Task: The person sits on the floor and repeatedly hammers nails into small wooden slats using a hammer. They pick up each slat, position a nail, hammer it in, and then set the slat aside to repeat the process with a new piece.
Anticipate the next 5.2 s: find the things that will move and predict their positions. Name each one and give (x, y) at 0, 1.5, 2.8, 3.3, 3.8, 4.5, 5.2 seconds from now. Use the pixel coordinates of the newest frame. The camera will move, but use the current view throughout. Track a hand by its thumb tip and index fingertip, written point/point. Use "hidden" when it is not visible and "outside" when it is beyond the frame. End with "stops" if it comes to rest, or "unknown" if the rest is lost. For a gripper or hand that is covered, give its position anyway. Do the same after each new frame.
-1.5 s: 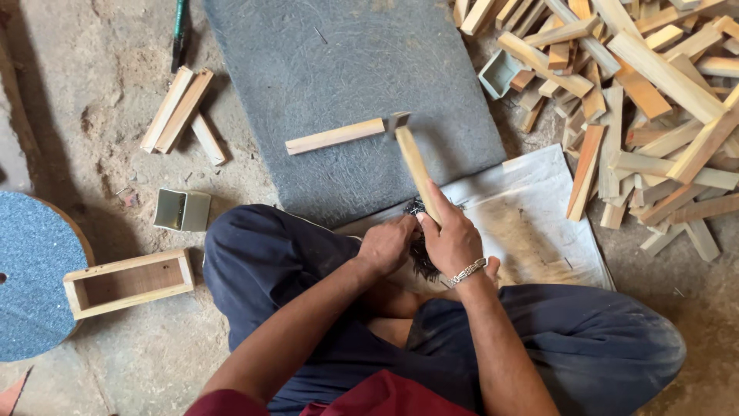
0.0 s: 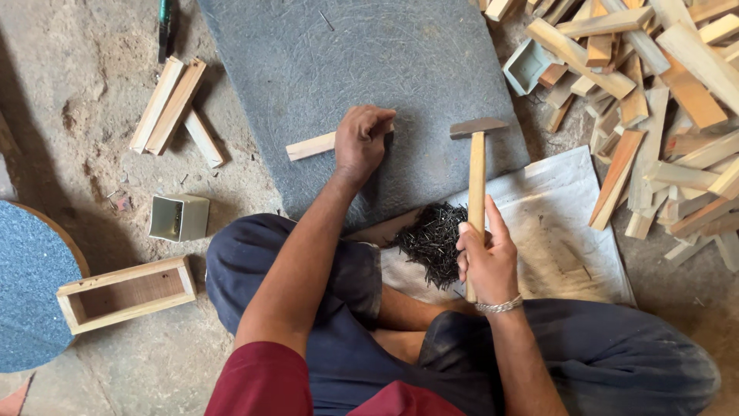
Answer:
wooden-handled hammer: (477, 191) (423, 165) (454, 214) (471, 217) (462, 216) (470, 188) (460, 188)
pale wooden slat: (333, 141) (329, 143) (176, 103) stops
greyish-beige wooden slat: hidden hidden outside (375, 140) (357, 154) (352, 158) (353, 167)
left hand: (389, 121)/(390, 117) (382, 140)/(368, 84) outside (315, 138)/(313, 131) (350, 164)/(341, 156) (355, 162)/(340, 148) (367, 172)/(370, 150)
right hand: (460, 228)/(484, 195) (426, 221)/(441, 183) (448, 244)/(456, 217) (462, 245)/(473, 216) (453, 246)/(465, 215) (457, 234)/(482, 197) (455, 234)/(479, 196)

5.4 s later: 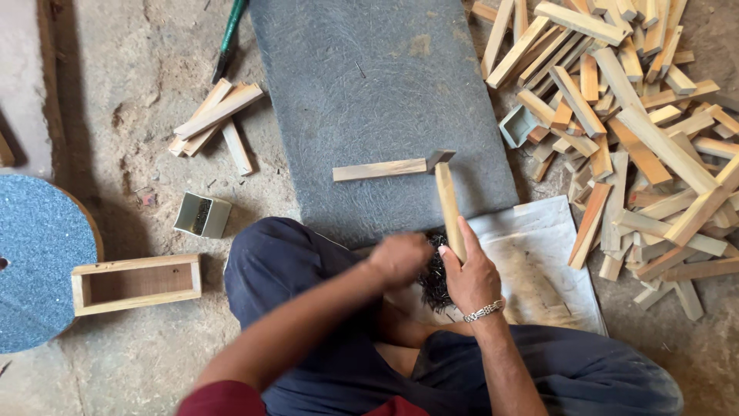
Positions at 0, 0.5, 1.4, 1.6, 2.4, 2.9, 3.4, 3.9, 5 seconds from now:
wooden-handled hammer: (448, 208) (467, 229) (448, 222) (461, 233) (462, 227) (462, 223) (461, 220) (439, 183) (424, 197)
greyish-beige wooden slat: (380, 170) (380, 170) (380, 170) (380, 170) (371, 173) (364, 168) (360, 163) (353, 164) (355, 171)
left hand: (423, 268)/(424, 258) (420, 278)/(421, 273) (407, 223)/(407, 225) (389, 194)/(392, 190) (400, 178)/(402, 176) (397, 160)/(399, 152) (403, 159)/(404, 154) (404, 166)/(406, 152) (398, 180)/(397, 136)
right hand: (442, 247)/(462, 216) (466, 251)/(468, 232) (439, 255)/(455, 227) (457, 250)/(457, 231) (461, 244)/(459, 226) (464, 241)/(460, 224) (468, 234)/(461, 217) (435, 234)/(454, 198) (421, 239)/(437, 208)

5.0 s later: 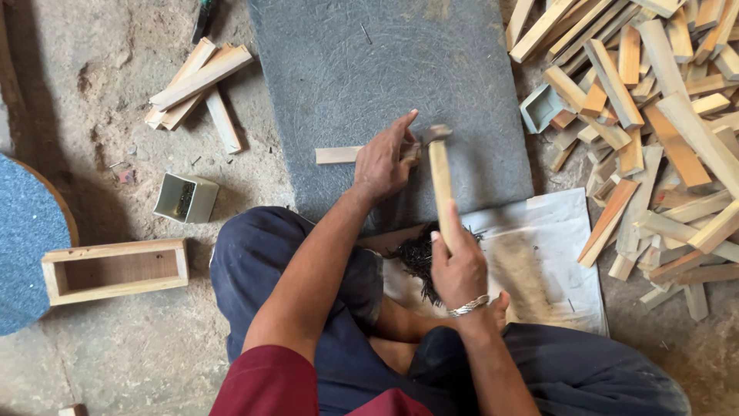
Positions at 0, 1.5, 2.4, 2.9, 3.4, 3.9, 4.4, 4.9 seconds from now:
wooden-handled hammer: (441, 188) (489, 211) (467, 208) (480, 219) (477, 215) (479, 211) (473, 187) (458, 183)
greyish-beige wooden slat: (363, 154) (384, 163) (384, 163) (384, 163) (375, 157) (371, 152) stops
left hand: (411, 162)/(413, 111) (407, 230)/(412, 214) (439, 259)/(441, 253) (414, 171)/(416, 157) (417, 143)/(423, 135) (416, 143)/(426, 135) (417, 152)/(416, 106) (416, 153)/(410, 99)
right hand: (435, 236)/(456, 202) (473, 252)/(499, 217) (456, 252)/(481, 217) (464, 253)/(490, 218) (459, 250)/(486, 217) (459, 247)/(488, 214) (459, 244)/(487, 208) (447, 239)/(470, 203)

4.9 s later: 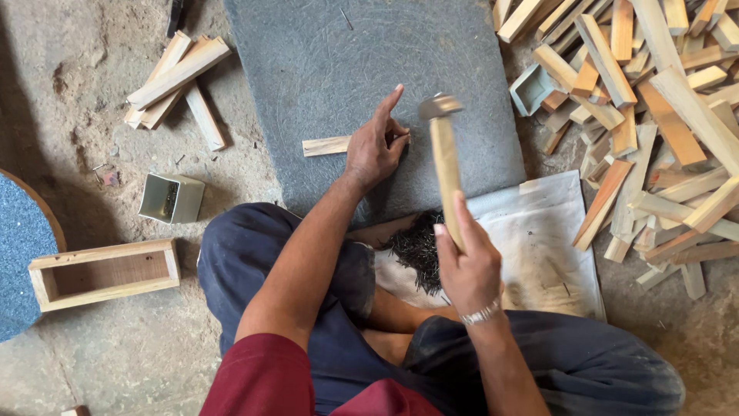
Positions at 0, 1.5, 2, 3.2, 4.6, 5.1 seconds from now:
wooden-handled hammer: (446, 170) (462, 237) (441, 239) (478, 217) (472, 226) (476, 231)
greyish-beige wooden slat: (352, 143) (290, 99) (185, 75) stops
orange wooden slat: hidden hidden hidden (382, 151) (354, 153) (354, 153)
left hand: (405, 142)/(394, 87) (289, 113)/(311, 100) (569, 93)/(541, 60) (340, 162)/(344, 147) (426, 259)/(427, 255) (421, 212)/(412, 218)
right hand: (437, 228)/(458, 190) (453, 256)/(470, 228) (431, 252)/(444, 228) (456, 249)/(490, 215) (458, 259)/(482, 221) (474, 250)/(473, 225)

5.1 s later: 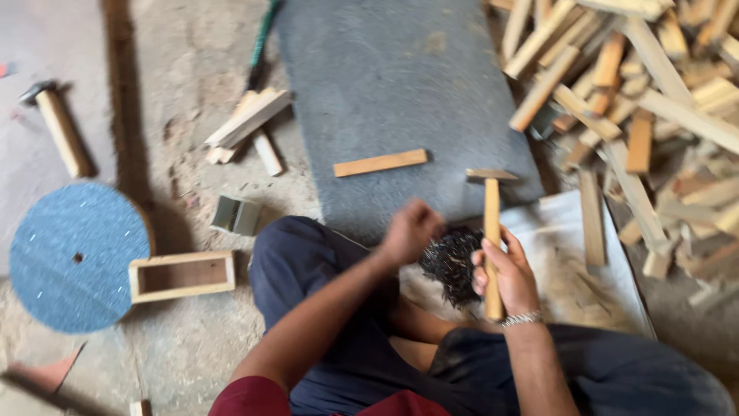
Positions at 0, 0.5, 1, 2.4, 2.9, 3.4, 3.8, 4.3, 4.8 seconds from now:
wooden-handled hammer: (492, 229) (491, 219) (490, 214) (466, 146) (476, 202) (485, 210) (485, 207) (476, 186) (490, 203)
orange wooden slat: (380, 163) (379, 151) (378, 146) (371, 145) (372, 143) (394, 127) (393, 119) (389, 151) (389, 151)
left hand: (442, 216)/(435, 221) (418, 138)/(421, 133) (423, 139)/(425, 134) (427, 156)/(408, 102) (425, 137)/(428, 116) (361, 133)/(355, 156) (391, 139)/(386, 132) (454, 263)/(454, 250) (461, 255)/(461, 251)
right hand: (489, 245)/(490, 226) (483, 233)/(488, 215) (490, 227)/(489, 210) (453, 209)/(473, 173) (465, 243)/(489, 208) (469, 244)/(495, 212) (470, 242)/(496, 210) (468, 228)/(486, 192) (476, 235)/(501, 201)

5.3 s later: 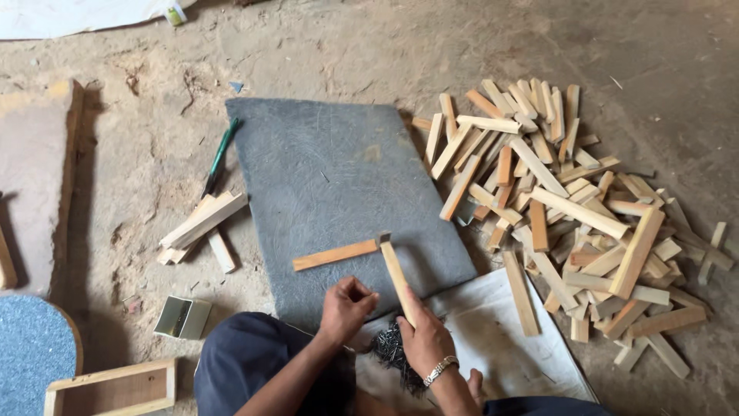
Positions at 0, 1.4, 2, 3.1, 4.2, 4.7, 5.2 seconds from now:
wooden-handled hammer: (396, 277) (416, 278) (389, 249) (422, 296) (430, 324) (439, 316) (404, 269)
orange wooden slat: (335, 254) (329, 255) (327, 250) (343, 252) (197, 270) stops
pale slat with orange edge: (460, 187) (460, 187) (460, 187) (460, 187) (449, 195) (353, 260) (342, 258)
left hand: (377, 290)/(371, 293) (370, 240)/(374, 237) (369, 247)/(364, 214) (361, 257)/(367, 242) (428, 211)/(433, 216) (325, 268)/(325, 266) (411, 358)/(411, 353)
right hand: (400, 317)/(411, 279) (412, 312)/(428, 280) (394, 297)/(406, 262) (412, 331)/(428, 298) (431, 331)/(433, 314) (430, 333)/(442, 310) (408, 312)/(415, 277)

